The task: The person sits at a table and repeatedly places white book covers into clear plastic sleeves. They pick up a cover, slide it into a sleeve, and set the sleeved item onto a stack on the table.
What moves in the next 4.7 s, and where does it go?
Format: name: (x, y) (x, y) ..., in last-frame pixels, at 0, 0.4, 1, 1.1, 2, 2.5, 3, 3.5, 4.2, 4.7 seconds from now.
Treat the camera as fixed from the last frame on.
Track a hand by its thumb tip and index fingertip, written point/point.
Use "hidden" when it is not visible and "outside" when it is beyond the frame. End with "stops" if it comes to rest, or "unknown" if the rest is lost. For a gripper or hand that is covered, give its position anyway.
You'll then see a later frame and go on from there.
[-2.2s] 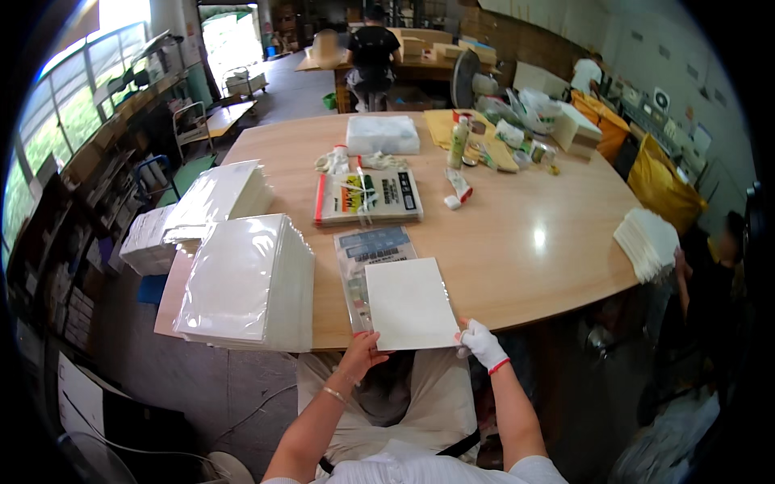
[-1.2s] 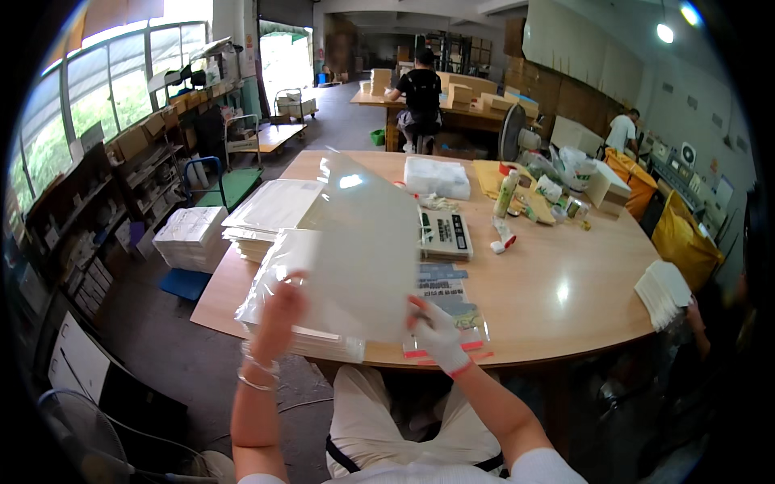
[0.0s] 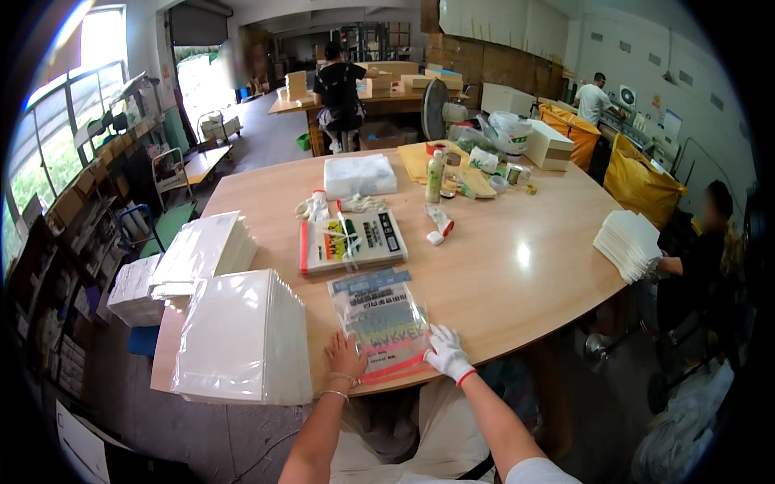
fanned stack of white covers: (627, 243) (627, 243) (627, 243) (627, 243) (576, 262) (571, 268) (570, 274) (541, 293) (533, 282) (533, 282)
left hand: (365, 352)/(348, 336) (360, 371)/(351, 350) (360, 355)/(346, 339) (369, 349)/(358, 330) (520, 278)/(523, 282) (531, 269)/(532, 272) (532, 272)/(529, 269) (498, 293)/(493, 289) (401, 361)/(400, 359) (365, 431)/(366, 427)
right hand: (427, 353)/(430, 333) (429, 372)/(430, 353) (524, 344)/(519, 349) (565, 338)/(561, 340) (612, 297)/(607, 296) (613, 290)/(608, 292) (607, 294)/(601, 297) (589, 303)/(582, 305) (576, 313)/(580, 304) (561, 313)/(561, 308)

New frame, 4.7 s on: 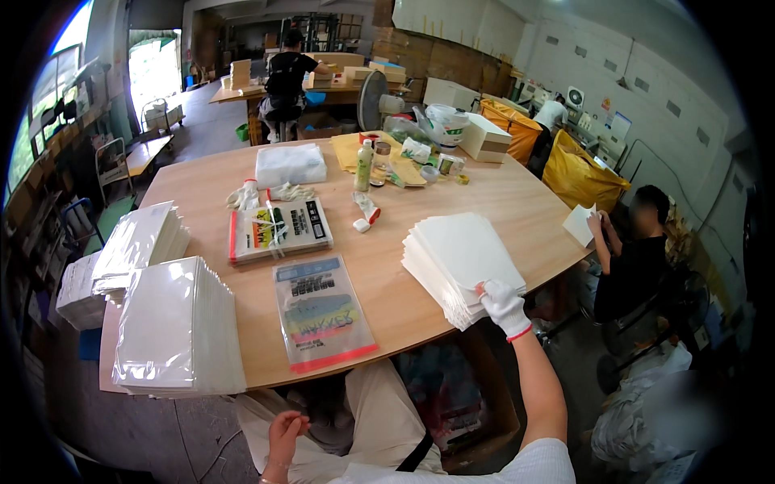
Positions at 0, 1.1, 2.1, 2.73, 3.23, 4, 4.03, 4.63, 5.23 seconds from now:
white book cover: (475, 253) (474, 279) (382, 349) (379, 368) (374, 372) (334, 332) (336, 331) (328, 335) (328, 342)
printed clear plastic sleeve: (322, 311) (322, 311) (315, 306) (316, 303) (325, 324) (333, 332) (335, 332) (329, 336) (329, 340)
red adhesive backing strip: hidden hidden hidden hidden hidden (337, 399) (335, 397) (441, 415) hidden
left hand: (298, 419)/(300, 415) (307, 342)/(308, 338) (308, 343)/(309, 337) (299, 335)/(292, 333) (349, 365)/(349, 360) (323, 399)/(333, 399) (323, 400)/(334, 400) (305, 407)/(297, 393) (303, 386)/(297, 392)
right hand: (484, 295)/(483, 291) (502, 313)/(500, 311) (418, 374)/(418, 364) (425, 394)/(419, 383) (411, 400)/(408, 397) (347, 399)/(347, 394) (340, 400)/(341, 394) (446, 405)/(446, 396) (384, 361)/(391, 364)

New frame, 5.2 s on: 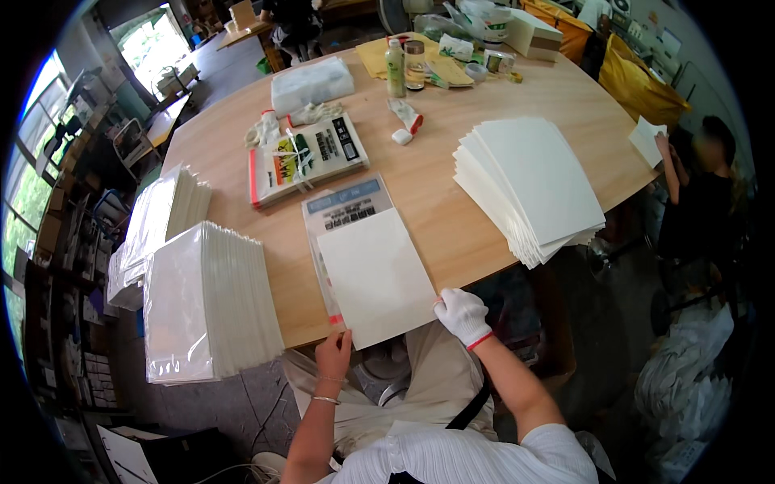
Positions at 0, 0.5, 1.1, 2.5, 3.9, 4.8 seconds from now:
white book cover: (377, 276) (329, 284) (183, 299) (177, 309) stops
printed clear plastic sleeve: (377, 276) (329, 284) (183, 299) (177, 309) stops
white book cover: (541, 179) (541, 179) (541, 179) (526, 208) (401, 274) (383, 265)
printed clear plastic sleeve: (341, 209) (341, 209) (341, 209) (363, 246) (399, 271) (384, 269)
left hand: (350, 334)/(344, 340) (307, 358)/(298, 348) (147, 364)/(135, 352) (349, 277)/(349, 273) (431, 340)/(427, 332) (364, 345)/(384, 345)
right hand: (439, 300)/(448, 303) (397, 327)/(389, 317) (294, 340)/(284, 334) (580, 254)/(573, 241) (439, 321)/(435, 316) (532, 290)/(530, 294)

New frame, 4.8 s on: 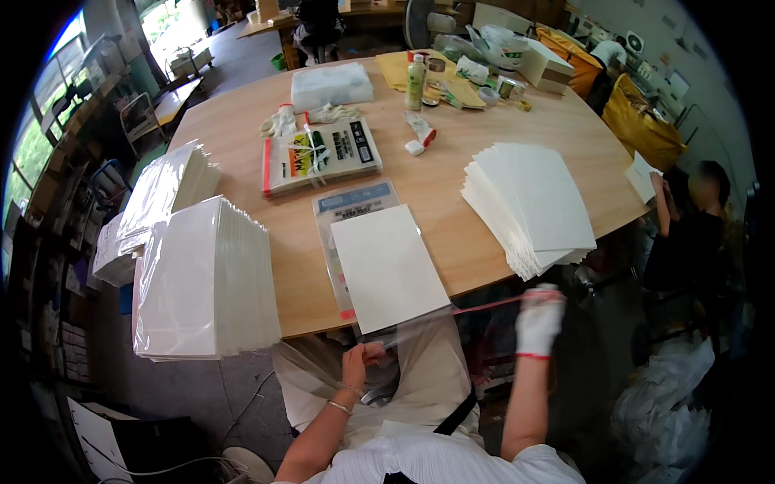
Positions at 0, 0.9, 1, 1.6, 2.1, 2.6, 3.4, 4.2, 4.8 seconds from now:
white book cover: (387, 267) (391, 275) (389, 276) (214, 240) (187, 276) stops
printed clear plastic sleeve: (389, 271) (391, 275) (389, 276) (214, 240) (187, 276) stops
white book cover: (549, 197) (549, 197) (549, 197) (549, 197) (549, 197) (550, 198) (551, 203) (458, 243) (430, 338)
printed clear plastic sleeve: (350, 207) (350, 207) (350, 207) (350, 207) (350, 207) (350, 207) (350, 207) (378, 242) (377, 242)
left hand: (362, 342)/(380, 345) (355, 328)/(349, 329) (353, 330)/(354, 333) (162, 326)/(159, 313) (146, 330)/(143, 314) (128, 345)/(110, 337) (261, 383)/(266, 374) (379, 293)/(378, 285) (366, 273)/(366, 265)
right hand: (527, 305)/(525, 309) (447, 303)/(455, 306) (448, 305)/(456, 307) (291, 310)/(279, 293) (330, 323)/(322, 315) (545, 249)/(556, 235) (597, 250)/(595, 249) (509, 290)/(511, 277) (498, 344)/(491, 333)

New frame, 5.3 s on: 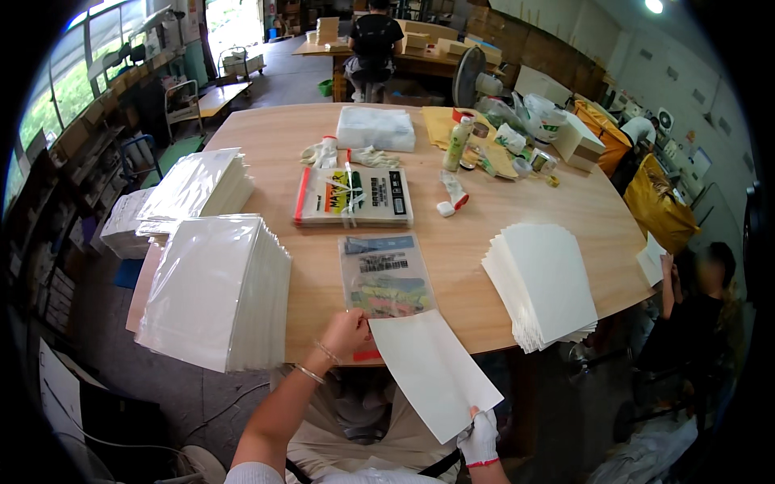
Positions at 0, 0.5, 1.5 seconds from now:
white book cover: (434, 370) (423, 367) (402, 321)
printed clear plastic sleeve: (387, 290) (409, 329) (401, 325)
left hand: (367, 321)/(367, 320) (414, 390)/(416, 379) (358, 386)/(374, 392)
right hand: (474, 407)/(472, 395) (453, 409)/(455, 406) (547, 371)/(543, 376)

